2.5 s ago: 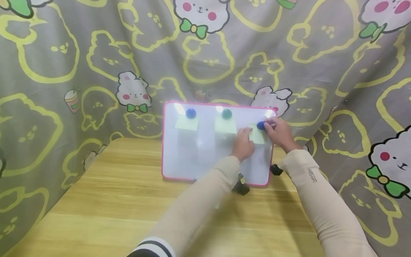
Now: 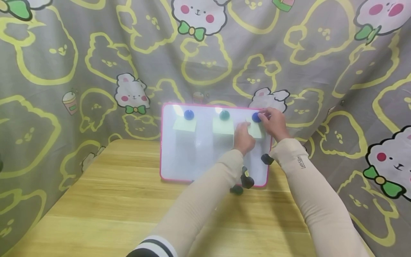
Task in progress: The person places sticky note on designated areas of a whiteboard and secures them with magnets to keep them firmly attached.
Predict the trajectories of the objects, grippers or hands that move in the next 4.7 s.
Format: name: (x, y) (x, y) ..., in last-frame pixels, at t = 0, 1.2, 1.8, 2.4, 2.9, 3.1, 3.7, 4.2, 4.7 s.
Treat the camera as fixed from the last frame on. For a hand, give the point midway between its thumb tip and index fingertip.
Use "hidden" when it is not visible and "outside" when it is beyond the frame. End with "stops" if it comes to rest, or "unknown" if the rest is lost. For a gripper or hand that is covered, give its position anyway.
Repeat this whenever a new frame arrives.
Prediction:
left hand: (251, 130) (251, 131) (249, 129) (233, 143) (214, 167) (210, 173) (207, 187) (206, 199) (202, 203)
right hand: (261, 113) (262, 114) (263, 116) (259, 131) (246, 158) (242, 167) (238, 184) (239, 190) (239, 194)

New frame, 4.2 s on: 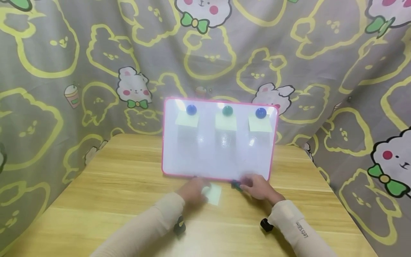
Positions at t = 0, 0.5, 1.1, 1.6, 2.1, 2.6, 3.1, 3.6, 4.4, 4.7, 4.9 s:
pale green sticky note: (211, 194) (210, 197) (207, 198) (205, 198) (203, 197) (204, 194) (205, 189) (204, 186) (201, 182) stops
green round magnet: (241, 186) (241, 186) (241, 186) (242, 187) (243, 189) (245, 190) (246, 189) (248, 188) (248, 178) (247, 175) (246, 173)
left hand: (207, 194) (204, 199) (202, 199) (202, 197) (198, 191) (198, 192) (198, 188) (197, 186) (195, 184) stops
right hand: (241, 187) (241, 190) (240, 191) (242, 194) (244, 196) (247, 196) (245, 189) (249, 188) (249, 181) (248, 177) (247, 175)

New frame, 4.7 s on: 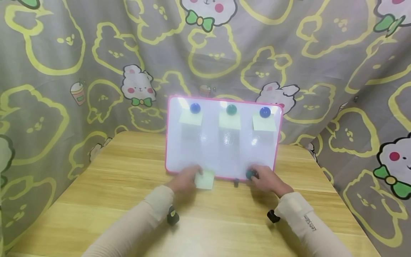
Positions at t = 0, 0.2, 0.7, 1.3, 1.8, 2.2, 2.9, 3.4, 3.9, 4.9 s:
pale green sticky note: (204, 179) (204, 178) (204, 176) (202, 171) (199, 168) (199, 165) (197, 160) (195, 155) (193, 153) (192, 151)
green round magnet: (250, 174) (250, 172) (248, 167) (246, 161) (242, 157) (239, 154) (233, 151) (225, 149) (221, 148) (203, 145)
left hand: (197, 181) (197, 180) (196, 177) (194, 173) (192, 170) (192, 168) (188, 162) (187, 157) (186, 155) (183, 153)
right hand: (251, 176) (250, 174) (249, 169) (245, 164) (242, 160) (240, 156) (233, 154) (226, 152) (221, 150) (205, 147)

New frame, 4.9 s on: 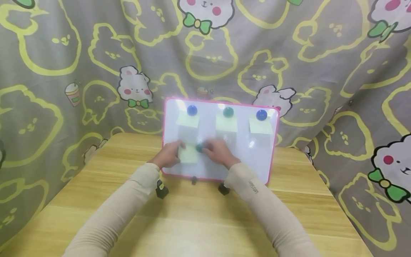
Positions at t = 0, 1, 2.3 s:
green round magnet: (200, 147) (190, 144) (188, 143)
right hand: (202, 149) (191, 143) (191, 141)

